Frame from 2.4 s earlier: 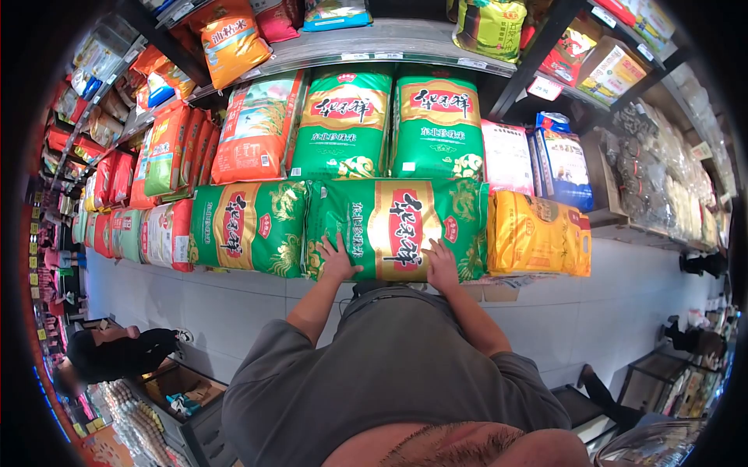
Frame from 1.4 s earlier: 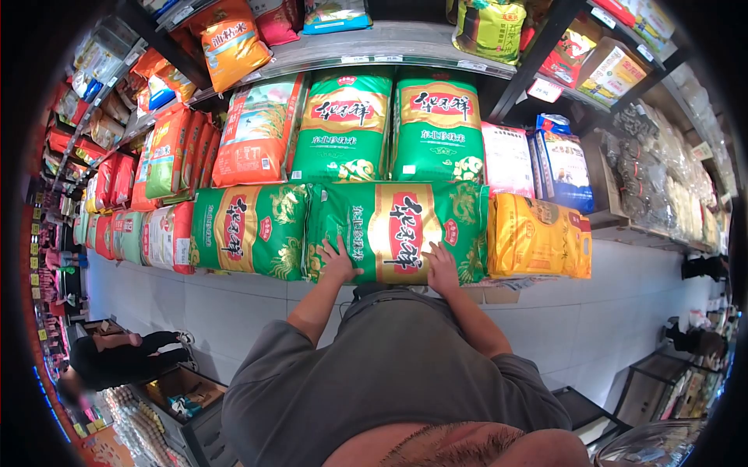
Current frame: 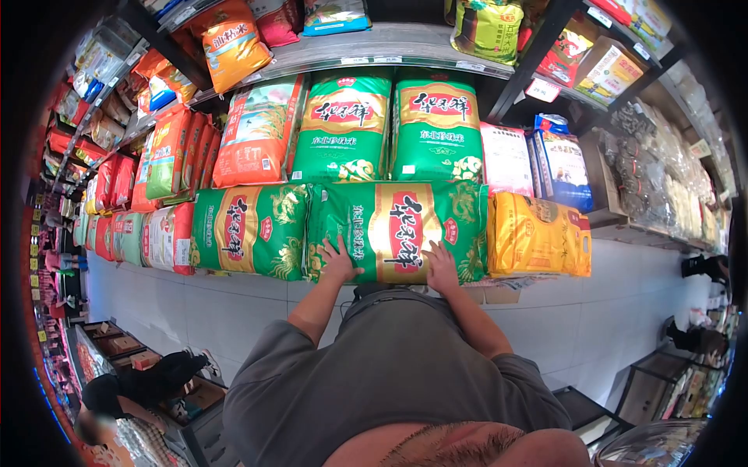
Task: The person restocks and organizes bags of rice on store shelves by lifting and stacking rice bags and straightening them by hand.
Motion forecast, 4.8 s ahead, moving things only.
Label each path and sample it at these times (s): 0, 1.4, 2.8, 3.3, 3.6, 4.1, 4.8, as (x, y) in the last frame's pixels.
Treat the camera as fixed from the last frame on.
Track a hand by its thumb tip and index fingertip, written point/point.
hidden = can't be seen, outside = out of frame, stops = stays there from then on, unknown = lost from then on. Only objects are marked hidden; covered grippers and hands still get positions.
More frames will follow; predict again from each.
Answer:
right hand: (433, 269)/(425, 252) (432, 270)/(424, 253) (431, 266)/(435, 242) (428, 265)/(441, 239) (431, 265)/(441, 239) (430, 263)/(441, 239) (449, 274)/(447, 255)

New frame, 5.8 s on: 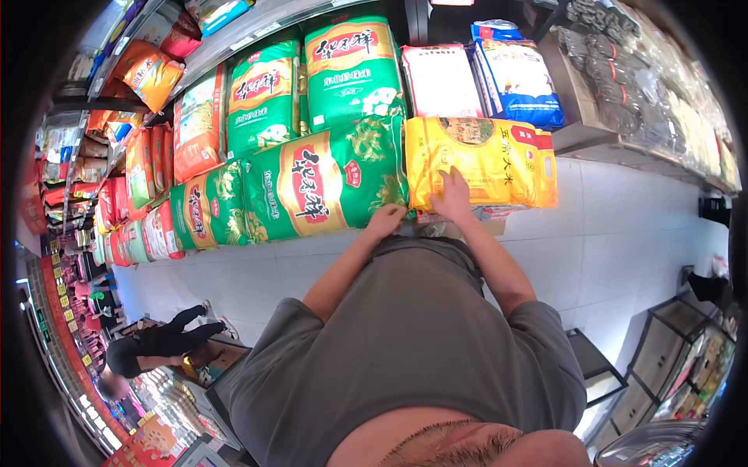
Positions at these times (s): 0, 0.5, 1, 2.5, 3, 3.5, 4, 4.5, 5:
left hand: (402, 212)/(393, 208) (408, 208)/(411, 218) (352, 216)/(362, 220) (363, 279)/(369, 273) (429, 270)/(427, 265) (432, 220)/(428, 208) (444, 187)/(419, 169) (436, 169)/(406, 160) (444, 167)/(408, 164)
right hand: (436, 198)/(442, 170) (396, 215)/(384, 206) (339, 224)/(328, 220) (346, 256)/(341, 251) (435, 299)/(424, 289) (465, 314)/(462, 304) (505, 268)/(501, 259) (533, 224)/(529, 218) (538, 180)/(558, 161)

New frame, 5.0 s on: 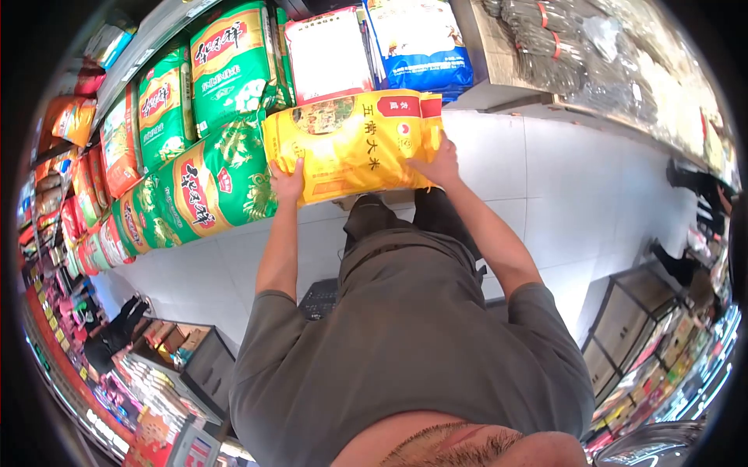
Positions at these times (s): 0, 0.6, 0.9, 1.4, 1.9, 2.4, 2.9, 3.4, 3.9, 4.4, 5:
left hand: (302, 161)/(270, 161) (276, 160)/(267, 169) stops
right hand: (411, 161)/(445, 133) (382, 129)/(408, 110) (392, 113)/(412, 104) stops

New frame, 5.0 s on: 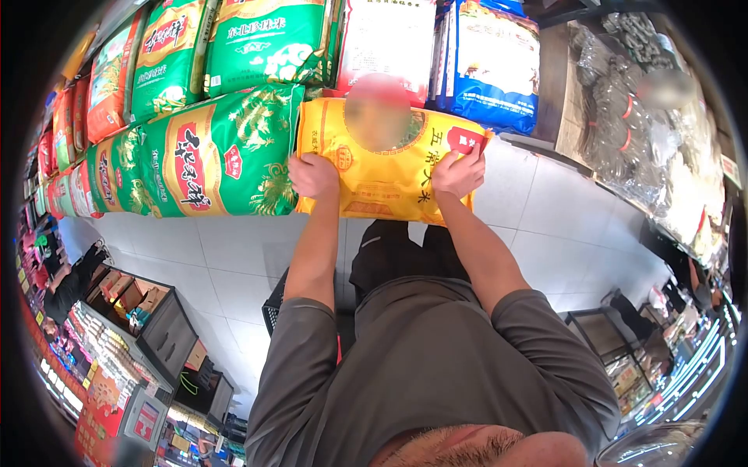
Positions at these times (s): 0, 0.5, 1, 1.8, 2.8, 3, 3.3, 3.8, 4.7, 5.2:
yellow rice bag: (390, 159) (390, 158) (391, 158) (391, 159) (394, 173) (398, 173) (399, 170) (417, 167) (517, 66) (515, 69)
left hand: (303, 157)/(297, 157) (303, 157)/(298, 157) (303, 157)/(297, 157) (303, 155)/(299, 158) (312, 190)/(316, 194) (311, 191)/(316, 193) (299, 187)/(311, 181) (316, 186)/(327, 182) (501, 124)/(506, 119) (493, 140)/(497, 147)
right hand: (455, 152)/(479, 146) (455, 152)/(480, 146) (455, 152)/(479, 146) (455, 153)/(479, 147) (460, 154)/(483, 142) (474, 162)/(492, 153) (476, 165)/(476, 169) (494, 156)/(489, 160) (518, 2)/(533, 12) (513, 44)/(517, 30)

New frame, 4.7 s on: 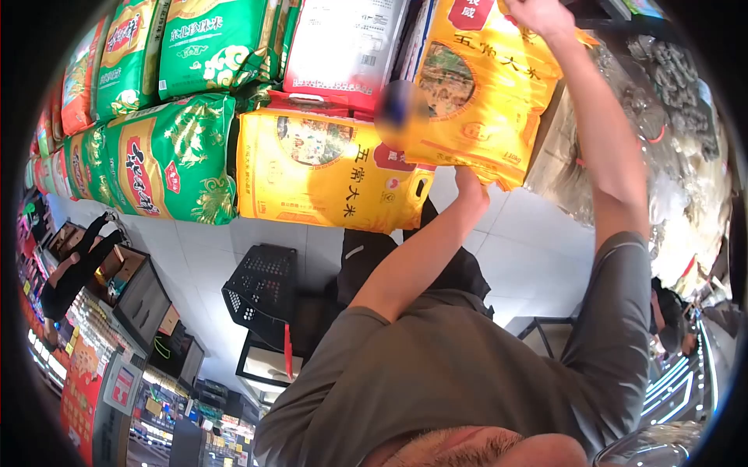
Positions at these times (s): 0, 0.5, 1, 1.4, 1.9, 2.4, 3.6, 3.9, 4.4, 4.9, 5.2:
yellow rice bag: (483, 84) (487, 85) (475, 112) (442, 163) stops
left hand: (456, 149)/(467, 141) (450, 161)/(455, 168) (317, 190)/(322, 193) (283, 204)/(278, 213) (282, 210)/(282, 213) (280, 212)/(278, 216) (283, 200)/(280, 206) (281, 203)/(279, 211) (277, 203)/(279, 205) (254, 219)/(258, 224) (250, 221)/(257, 219)
right hand: outside/(528, 10) (487, 51)/(499, 32) (467, 119)/(495, 96) (422, 198)/(440, 182) (344, 217)/(348, 218) (337, 203)/(341, 205) (342, 192)/(345, 195) (341, 196)/(344, 200) stops

